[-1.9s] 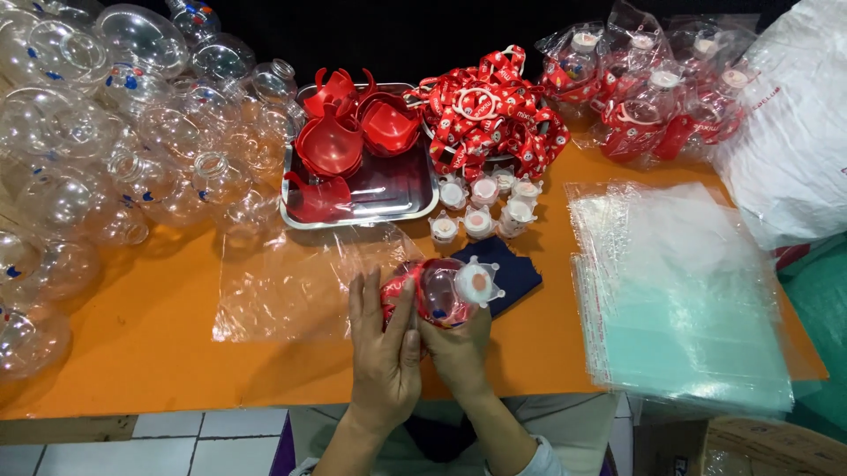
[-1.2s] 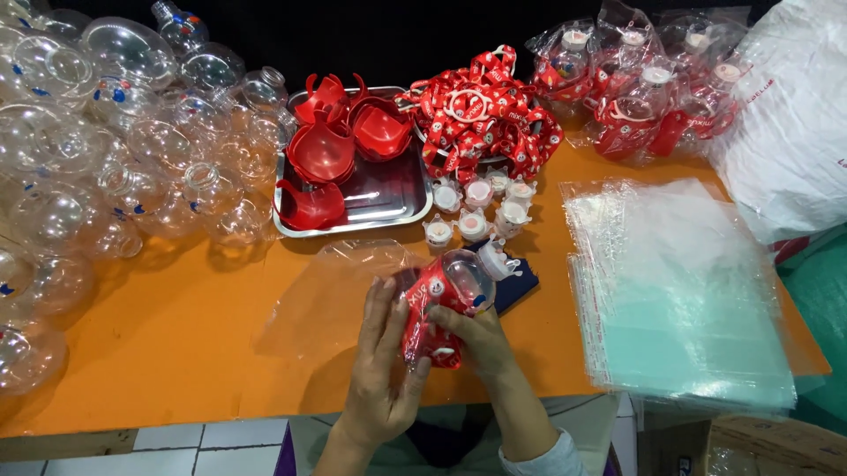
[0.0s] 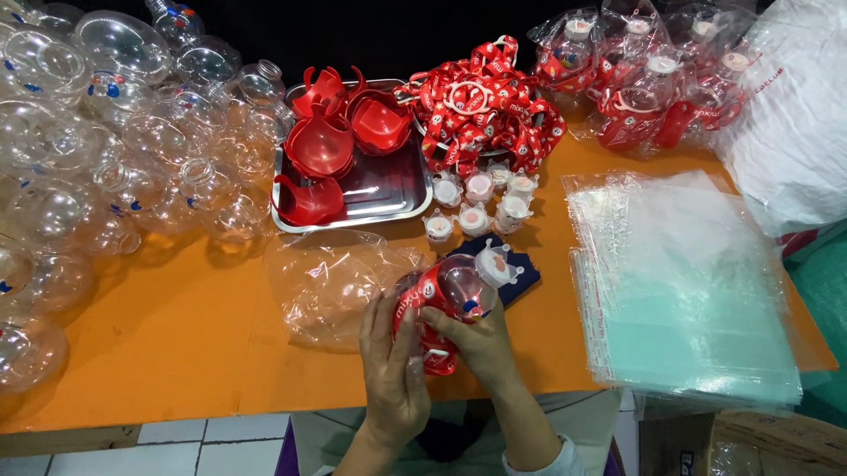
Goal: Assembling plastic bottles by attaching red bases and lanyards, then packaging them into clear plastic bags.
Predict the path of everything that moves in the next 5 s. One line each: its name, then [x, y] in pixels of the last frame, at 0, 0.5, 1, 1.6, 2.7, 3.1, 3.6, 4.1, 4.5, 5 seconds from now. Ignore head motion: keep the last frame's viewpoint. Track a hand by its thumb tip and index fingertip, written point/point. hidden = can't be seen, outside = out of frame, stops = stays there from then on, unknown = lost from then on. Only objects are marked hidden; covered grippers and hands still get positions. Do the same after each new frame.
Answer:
clear bottle with red base, lanyard and white crown cap: [447, 299] [456, 297] [458, 301] [465, 309] [486, 290] [482, 292] [475, 295] [476, 295] [474, 299] [466, 302]
clear plastic bag: [344, 291] [350, 284] [346, 280] [349, 285] [400, 228] [402, 224] [388, 237] [377, 258] [367, 296] [356, 306]
left hand: [415, 355]/[408, 311] [433, 359]/[434, 326] [440, 365]/[425, 327] [444, 392]/[430, 346] [421, 347]/[392, 325] [412, 307]/[372, 290] [410, 326]/[402, 300] [423, 343]/[416, 329] [440, 359]/[433, 349] [435, 375]/[433, 369]
right hand: [424, 312]/[437, 275] [434, 305]/[474, 271] [438, 326]/[459, 278] [455, 337]/[475, 279] [483, 294]/[491, 279] [485, 292]/[489, 270] [465, 299]/[473, 278] [471, 300]/[480, 276] [465, 298]/[478, 282] [470, 310]/[470, 286]

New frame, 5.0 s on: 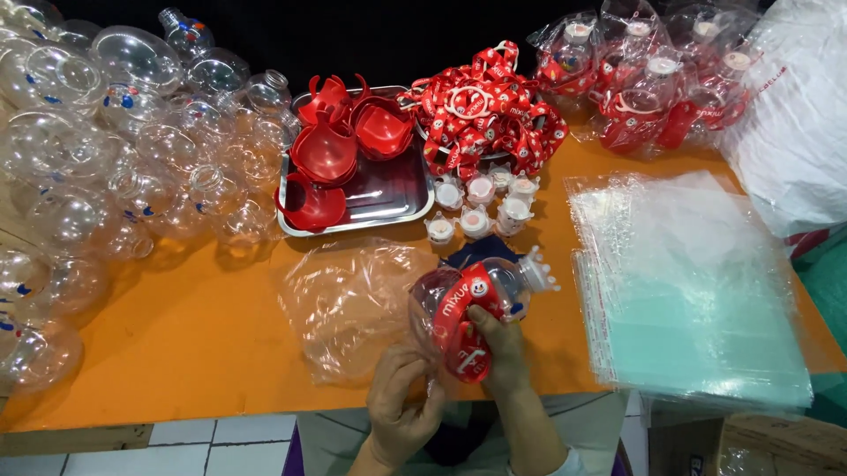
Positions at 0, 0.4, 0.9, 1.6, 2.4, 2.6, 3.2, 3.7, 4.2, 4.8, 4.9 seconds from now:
clear bottle with red base, lanyard and white crown cap: [467, 303] [475, 304] [483, 302] [477, 301] [482, 305] [483, 306] [474, 319] [432, 327] [425, 333] stops
clear plastic bag: [357, 307] [376, 287] [385, 278] [383, 282] [416, 252] [421, 252] [459, 253] [422, 267] [420, 270] [412, 269] [411, 268]
left hand: [435, 374]/[432, 368] [454, 380]/[434, 361] [463, 364]/[455, 376] [461, 364]/[459, 371] [464, 345]/[460, 353] [466, 347]/[461, 356] [418, 338]/[412, 310] [419, 307]/[446, 311] [408, 319]/[437, 313] [398, 326]/[426, 305] [396, 326]/[420, 303]
right hand: [471, 311]/[471, 288] [463, 309]/[483, 282] [467, 304]/[490, 285] [450, 328]/[471, 293] [455, 327]/[518, 285] [468, 324]/[523, 283] [471, 322]/[506, 314] [437, 346]/[428, 334] [433, 359]/[414, 338] [454, 336]/[459, 294] [462, 329]/[458, 311]

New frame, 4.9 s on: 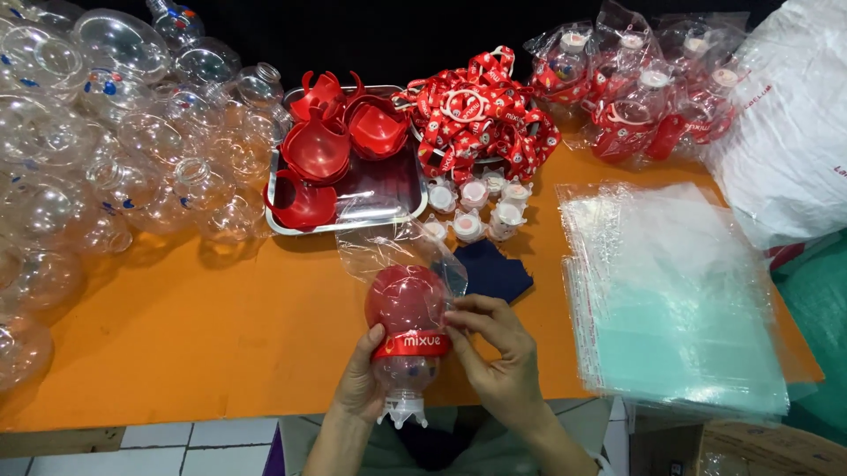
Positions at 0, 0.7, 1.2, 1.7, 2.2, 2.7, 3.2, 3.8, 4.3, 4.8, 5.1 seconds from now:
clear bottle with red base, lanyard and white crown cap: [408, 335] [394, 339] [393, 337] [388, 341] [394, 332] [373, 342] [385, 324] [402, 312] [407, 312] [418, 311] [433, 297]
clear plastic bag: [400, 271] [389, 261] [385, 262] [381, 265] [393, 276] [396, 298] [393, 312] [404, 315] [411, 315] [410, 308] [418, 290]
left hand: [383, 330]/[408, 307] [369, 338]/[394, 306] [365, 338]/[391, 305] [358, 343]/[388, 306] [368, 327]/[398, 308] [331, 335]/[414, 349] [337, 339]/[369, 352] [345, 301]/[372, 309] [362, 294]/[381, 309] [374, 295]/[392, 309] [394, 284]/[411, 280]
right hand: [450, 335]/[447, 316] [435, 367]/[434, 353] [443, 347]/[441, 342] [441, 349]/[447, 316] [441, 334]/[441, 328] [439, 341]/[429, 327] [427, 327]/[421, 321] [450, 318]/[445, 311] [433, 332]/[453, 286] [389, 322]/[403, 271] [400, 310]/[425, 255]

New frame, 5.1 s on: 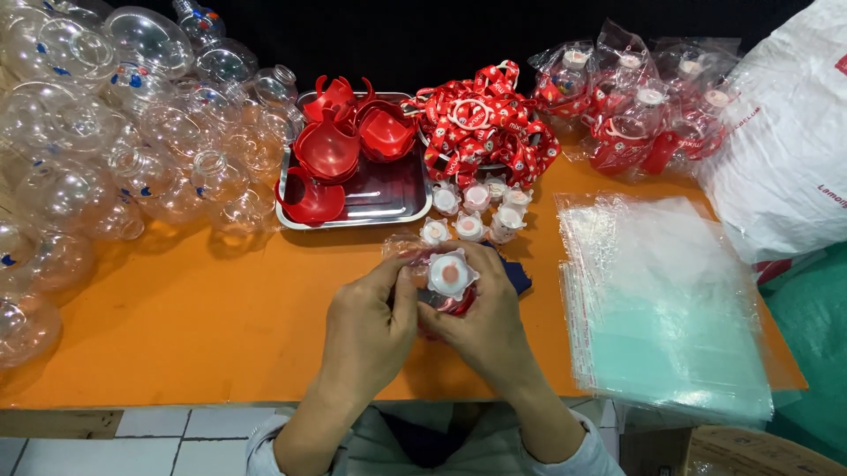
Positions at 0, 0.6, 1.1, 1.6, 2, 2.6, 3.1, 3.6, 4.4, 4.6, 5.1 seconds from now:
clear bottle with red base, lanyard and white crown cap: [441, 288] [453, 254] [474, 261] [500, 270] [458, 287] [457, 291] [494, 287] [473, 300] [464, 308] stops
clear plastic bag: [426, 282] [441, 247] [475, 257] [505, 270] [464, 295] [462, 298] [496, 292] [473, 303] [464, 305] stops
left hand: [404, 275]/[419, 273] [483, 258]/[487, 244] [545, 319]/[537, 300] [448, 318]/[405, 290] [450, 296]/[414, 254] [455, 304]/[450, 279] [491, 411]/[460, 350] [505, 348]/[426, 249] [493, 361]/[443, 255] [489, 351]/[447, 256] [486, 327]/[474, 277]
right hand: [409, 299]/[434, 250] [472, 277]/[486, 240] [507, 308]/[530, 273] [471, 387]/[513, 338] [469, 324]/[517, 280] [460, 318]/[496, 275] [508, 295]/[526, 255] [463, 309]/[473, 267] [474, 296]/[468, 292] [466, 305]/[461, 298] [470, 319]/[463, 292]

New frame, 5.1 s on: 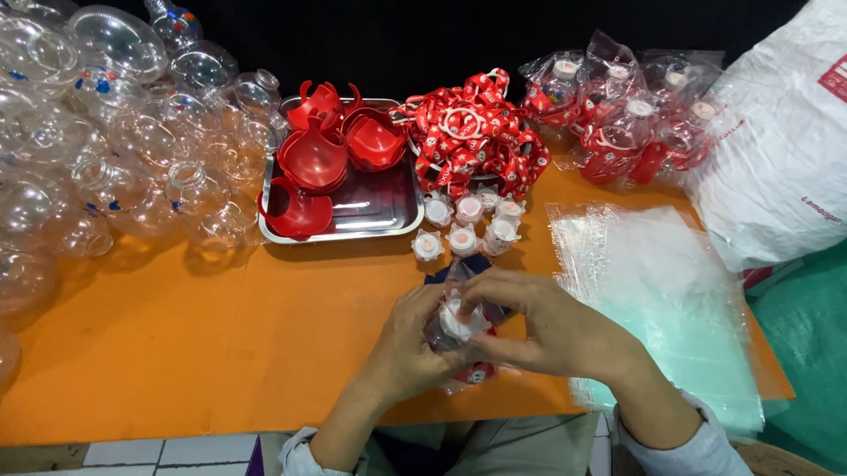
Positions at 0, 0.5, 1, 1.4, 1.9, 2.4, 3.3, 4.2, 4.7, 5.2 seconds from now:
clear bottle with red base, lanyard and white crown cap: [459, 332] [458, 328] [454, 337] [456, 342] [457, 348] [465, 354] [452, 338] [459, 342] [479, 338] [479, 339]
clear plastic bag: [459, 328] [458, 320] [454, 333] [459, 338] [457, 346] [461, 354] [445, 337] [459, 339] [484, 335] [485, 339]
left hand: [483, 349]/[469, 296] [482, 336]/[460, 301] [469, 354]/[439, 245] [458, 287]/[472, 221] [474, 332]/[473, 293] [475, 333]/[447, 318] [425, 285]/[417, 297] [477, 391]/[481, 299] [487, 381]/[485, 322] [480, 379]/[487, 316]
right hand: [468, 344]/[459, 314] [460, 340]/[464, 327] [520, 382]/[518, 306] [474, 390]/[523, 299] [498, 383]/[492, 365] [513, 342]/[506, 333] [445, 367]/[443, 328] [475, 372]/[463, 302] [531, 347]/[523, 349] [533, 372]/[524, 363]

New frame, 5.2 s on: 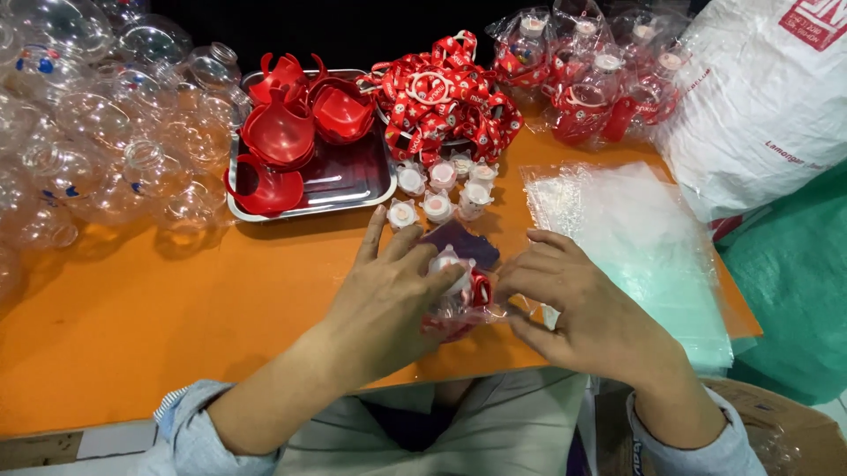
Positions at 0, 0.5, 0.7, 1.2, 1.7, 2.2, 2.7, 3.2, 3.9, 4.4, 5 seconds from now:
clear bottle with red base, lanyard and white crown cap: [454, 292] [442, 289] [446, 291] [445, 297] [440, 293] [453, 292] [443, 288] [424, 283] [403, 288] [405, 294] [412, 298]
clear plastic bag: [458, 290] [446, 290] [447, 292] [445, 296] [440, 289] [453, 288] [443, 285] [413, 284] [394, 285] [399, 289] [406, 294]
left hand: [457, 331]/[460, 269] [437, 327]/[445, 247] [428, 324]/[448, 252] [416, 295]/[434, 260] [412, 300]/[414, 281] [453, 290]/[464, 254] [428, 300]/[436, 233] [366, 267]/[376, 261] [411, 327]/[360, 222] [417, 303]/[402, 236] [374, 307]/[377, 273]
right hand: [504, 316]/[495, 308] [472, 337]/[484, 333] [479, 353]/[491, 341] [483, 321]/[477, 311] [488, 315]/[481, 271] [484, 272]/[474, 275] [452, 310]/[452, 272] [433, 280]/[436, 270] [415, 278]/[416, 272] [422, 295]/[419, 279] [453, 305]/[454, 274]

